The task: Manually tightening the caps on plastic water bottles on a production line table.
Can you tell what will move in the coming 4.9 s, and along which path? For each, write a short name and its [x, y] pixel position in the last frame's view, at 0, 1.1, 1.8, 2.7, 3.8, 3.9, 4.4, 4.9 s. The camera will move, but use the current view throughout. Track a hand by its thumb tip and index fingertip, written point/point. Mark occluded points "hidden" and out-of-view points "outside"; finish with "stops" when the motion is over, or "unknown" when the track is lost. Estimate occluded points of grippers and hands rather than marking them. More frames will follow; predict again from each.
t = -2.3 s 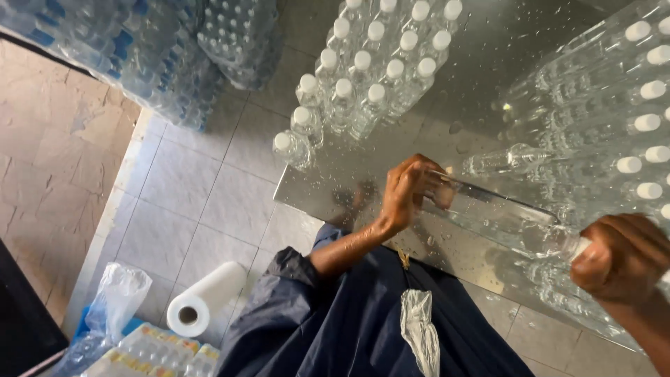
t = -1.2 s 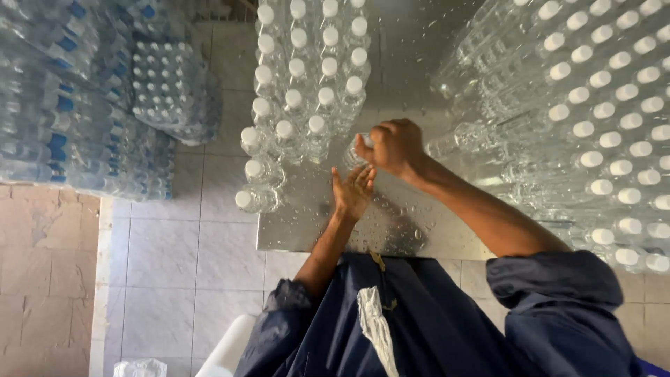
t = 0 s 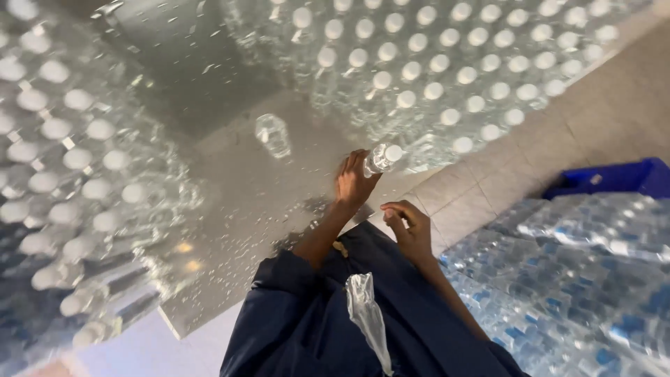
clear water bottle with white cap: [381, 160] [244, 168] [253, 219] [297, 195] [239, 226] [200, 248] [142, 253] [145, 257]
left hand: [381, 171]/[369, 153] [260, 181]/[232, 162] [207, 241]/[225, 200] [207, 256]/[237, 228] [190, 261]/[212, 235] [194, 259]/[217, 244] [173, 283]/[126, 285] [180, 285]/[177, 300]
right hand: [387, 210]/[382, 206] [239, 171]/[213, 163] [248, 229]/[280, 203] [327, 148]/[340, 160] [225, 215]/[257, 215] [177, 249]/[210, 233] [111, 270]/[124, 246] [221, 240]/[213, 216]

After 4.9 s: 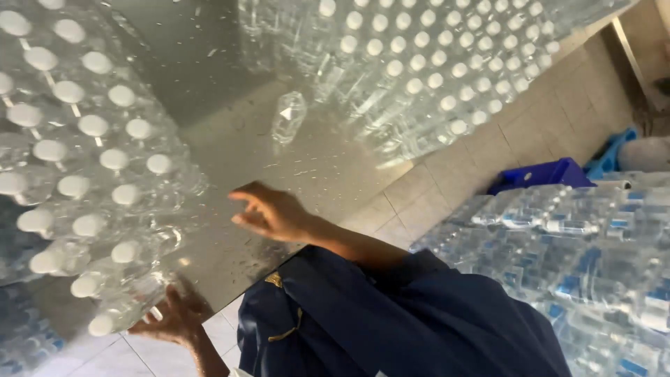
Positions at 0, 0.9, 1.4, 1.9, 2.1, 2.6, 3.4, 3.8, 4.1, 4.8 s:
clear water bottle with white cap: hidden [345, 168] [277, 172] [280, 171] [279, 171] [278, 170] [279, 168] [311, 192] [325, 189] [326, 201]
left hand: [182, 281]/[178, 298] [341, 188]/[315, 165] [282, 200]/[247, 186] [292, 189]/[254, 160] [291, 188]/[267, 156] [283, 181]/[265, 160] [292, 180]/[263, 156] [297, 213]/[268, 184] [271, 207]/[288, 195] [290, 220]/[300, 218]
right hand: [246, 219]/[237, 195] [338, 177]/[353, 163] [277, 196]/[286, 168] [298, 170]/[284, 147] [288, 168]/[277, 153] [288, 171]/[277, 154] [290, 167]/[283, 147] [342, 192]/[347, 162] [357, 166]/[365, 158] [360, 168]/[371, 178]

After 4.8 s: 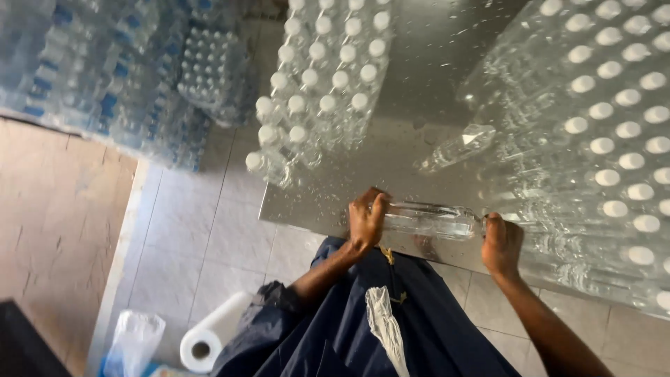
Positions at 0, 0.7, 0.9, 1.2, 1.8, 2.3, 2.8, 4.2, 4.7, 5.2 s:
clear water bottle with white cap: [431, 221] [348, 171] [331, 142] stops
clear water bottle with white cap: hidden hidden hidden hidden [491, 38] [391, 164] [398, 157] [432, 192] [446, 227] [453, 211]
left hand: [396, 203]/[403, 210] [345, 190]/[334, 178] [355, 177]/[352, 168] [343, 165]/[347, 158] [370, 174]/[373, 170] [401, 178]/[390, 143] [404, 168]/[396, 148] [427, 206]/[431, 176] [406, 194]/[420, 211] [391, 220]/[408, 190]
right hand: [484, 223]/[485, 240] [342, 153]/[364, 160] [317, 134]/[334, 126] [381, 117]/[388, 94] [495, 10]/[514, 7] [393, 169]/[393, 147] [414, 164]/[401, 141] [434, 191]/[459, 191] [488, 245]/[507, 241] [505, 198]/[510, 208]

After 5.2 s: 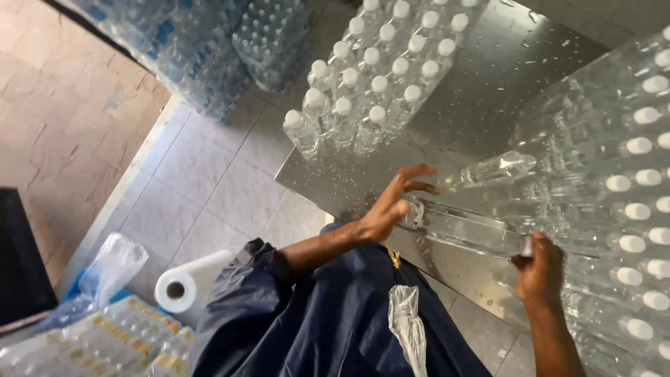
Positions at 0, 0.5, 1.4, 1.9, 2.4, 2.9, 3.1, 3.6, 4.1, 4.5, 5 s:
clear water bottle with white cap: [469, 229] [417, 212] [329, 133] stops
clear water bottle with white cap: hidden hidden hidden [613, 112] [498, 112] [435, 147] [436, 146] [438, 159] [440, 159] [478, 174] [454, 252]
left hand: [414, 211]/[440, 189] [391, 205]/[387, 199] [332, 158]/[319, 166] [398, 201]/[390, 206] [455, 159]/[445, 120] [431, 167]/[426, 141] [432, 163]/[427, 140] [435, 177]/[431, 143] [436, 181]/[434, 149] [448, 196]/[444, 152] [417, 257]/[425, 238]
right hand: [525, 234]/[526, 246] [473, 204]/[472, 224] [344, 177]/[352, 176] [649, 82]/outside [502, 107]/[520, 101] [450, 150]/[457, 123] [454, 154]/[463, 126] [455, 158]/[452, 139] [451, 160]/[460, 146] [533, 160]/[551, 194] [507, 229]/[493, 251]

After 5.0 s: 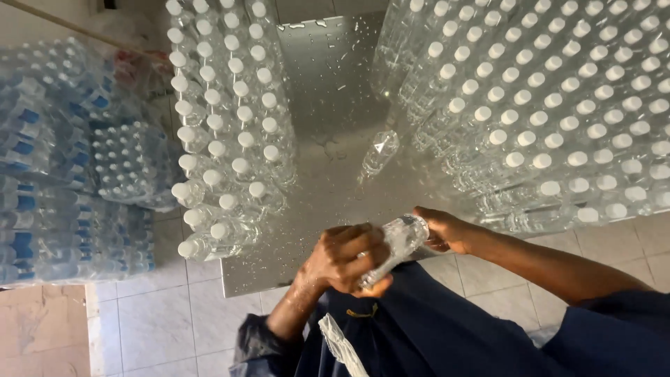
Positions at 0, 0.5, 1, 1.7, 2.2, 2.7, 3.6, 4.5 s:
clear water bottle with white cap: [394, 244] [385, 210] [380, 218] [383, 158] [346, 44] [281, 10] outside outside
clear water bottle with white cap: hidden hidden hidden hidden hidden hidden [385, 18] [334, 49]
left hand: [369, 274]/[364, 254] [353, 223]/[358, 206] [320, 193]/[350, 200] [313, 139]/[331, 123] [322, 76]/[316, 75] [327, 120]/[327, 108] [331, 113]/[331, 105] [345, 65]/[325, 55]
right hand: [412, 198]/[419, 219] [419, 174]/[423, 192] [434, 229]/[440, 214] [445, 156]/[452, 151] outside/[389, 14] outside [386, 7]/outside [338, 31]/[336, 19]

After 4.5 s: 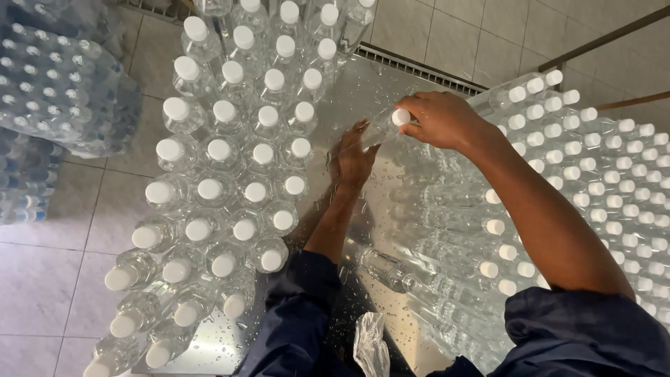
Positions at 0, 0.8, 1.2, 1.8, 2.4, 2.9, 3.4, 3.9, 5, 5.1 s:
clear water bottle with white cap: [382, 129] [379, 138] [391, 154] [491, 297] outside [470, 370] [423, 238] [358, 109] [344, 46] [344, 46]
left hand: [383, 142]/[366, 120] [382, 158]/[361, 127] [388, 173]/[382, 137] [402, 300]/[433, 264] outside/[443, 338] outside [365, 253]/[373, 205] [352, 168]/[341, 159] [359, 184]/[362, 181] [359, 184]/[362, 181]
right hand: [401, 129]/[404, 110] [387, 113]/[413, 123] [414, 165]/[422, 142] outside outside [546, 322]/[544, 342] [480, 292]/[508, 282] [369, 68]/[391, 94] [497, 104]/[515, 85] [495, 98]/[508, 90]

